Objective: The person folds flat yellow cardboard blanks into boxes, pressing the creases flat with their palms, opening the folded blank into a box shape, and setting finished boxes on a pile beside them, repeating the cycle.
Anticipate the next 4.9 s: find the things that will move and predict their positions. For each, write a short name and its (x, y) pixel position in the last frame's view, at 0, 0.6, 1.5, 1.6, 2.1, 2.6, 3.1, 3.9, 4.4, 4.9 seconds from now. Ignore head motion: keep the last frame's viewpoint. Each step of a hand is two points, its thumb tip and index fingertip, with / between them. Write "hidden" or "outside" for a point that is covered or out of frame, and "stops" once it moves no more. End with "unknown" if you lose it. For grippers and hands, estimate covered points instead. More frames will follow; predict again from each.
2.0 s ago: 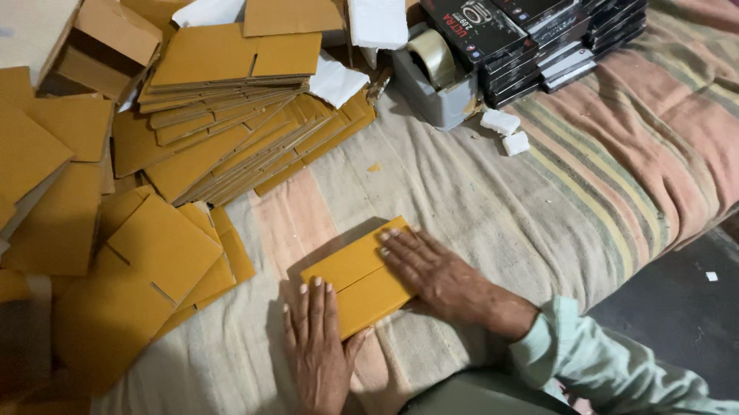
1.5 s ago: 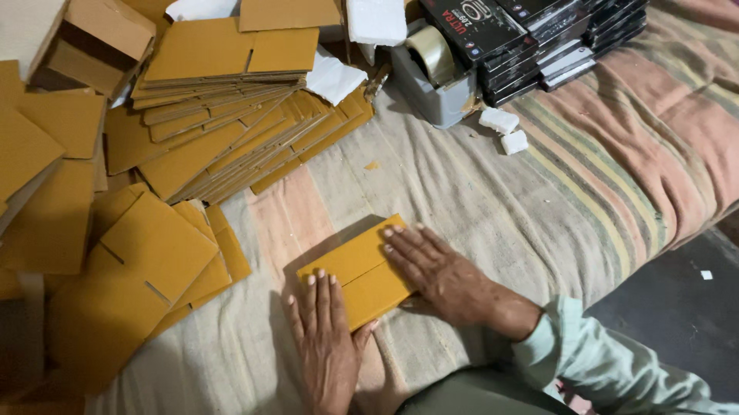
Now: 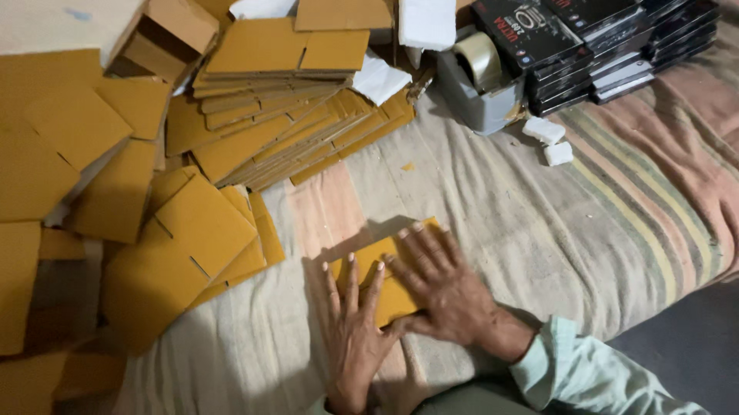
yellow cardboard box: (385, 274) (402, 268) (397, 271) (387, 275) (402, 269) (388, 264) hidden hidden hidden hidden
yellow cardboard box blank: (178, 256) (178, 256) (178, 256) (178, 256) (178, 256) (178, 256) (178, 256) (175, 249) (351, 249) (391, 276)
left hand: (416, 320)/(379, 265) (364, 333)/(322, 282) (360, 266)/(344, 238) (357, 264)/(341, 242) (372, 264)/(341, 245) (299, 309)/(316, 266) (313, 298)/(319, 269) (158, 278)/(192, 285) (333, 306)/(340, 305) (266, 342)/(279, 316)
right hand: (392, 320)/(391, 251) (353, 327)/(328, 275) (367, 271)/(364, 227) (394, 253)/(398, 212) (401, 261)/(420, 212) (425, 248)/(430, 213) outside/(266, 404) (391, 292)/(384, 276) (445, 246)/(421, 232) (480, 247)/(463, 231)

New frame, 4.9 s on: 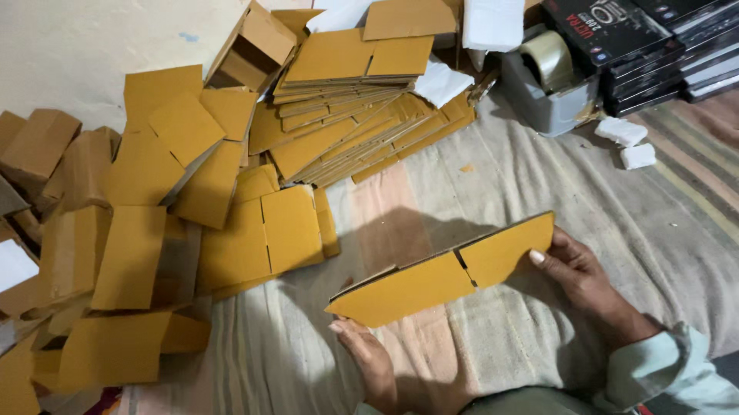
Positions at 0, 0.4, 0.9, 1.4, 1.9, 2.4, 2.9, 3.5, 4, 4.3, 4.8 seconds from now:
yellow cardboard box blank: (445, 273) (456, 292) (457, 287) (449, 273) (439, 270) (447, 271) (446, 278) (444, 272) (446, 272) (446, 273) (439, 278)
left hand: (321, 328)/(334, 305) (346, 300)/(360, 276) (369, 297)/(363, 237) (401, 273)/(399, 255) (335, 294)/(380, 247) (348, 281)/(371, 243) (443, 264)/(438, 226) (476, 235)/(473, 226) (441, 251)/(425, 235) (438, 253)/(424, 228) (417, 253)/(408, 243)
right hand: (540, 253)/(523, 236) (536, 257)/(502, 226) (497, 269)/(501, 214) (514, 253)/(473, 239) (433, 289)/(454, 220) (398, 280)/(403, 225) (450, 261)/(454, 218) (479, 256)/(477, 215) (477, 264)/(471, 217) (478, 259)/(474, 213) (445, 258)/(454, 240)

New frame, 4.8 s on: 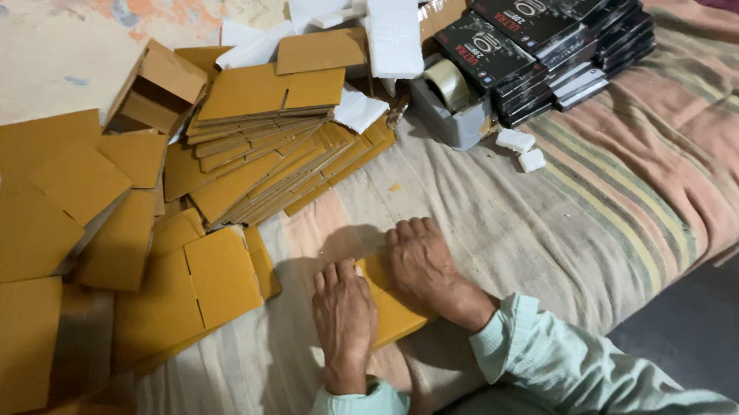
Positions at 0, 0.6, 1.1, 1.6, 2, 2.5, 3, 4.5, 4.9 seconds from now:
yellow cardboard box blank: (383, 297) (393, 292) (394, 292) (394, 291) (395, 292) (386, 287) (385, 286) (359, 251) (388, 282)
left hand: (360, 276)/(351, 267) (372, 271)/(363, 261) (371, 274)/(362, 263) (376, 272)/(351, 247) (399, 316)/(377, 271) (399, 335)/(358, 279) (389, 338)/(350, 285) (356, 309)/(324, 280) (364, 305)/(322, 282)
right hand: (388, 275)/(394, 257) (375, 275)/(386, 262) (375, 278)/(383, 258) (401, 343)/(379, 255) (405, 310)/(388, 263) (425, 305)/(403, 260) (428, 308)/(410, 258) (430, 281)/(406, 219) (439, 269)/(443, 230)

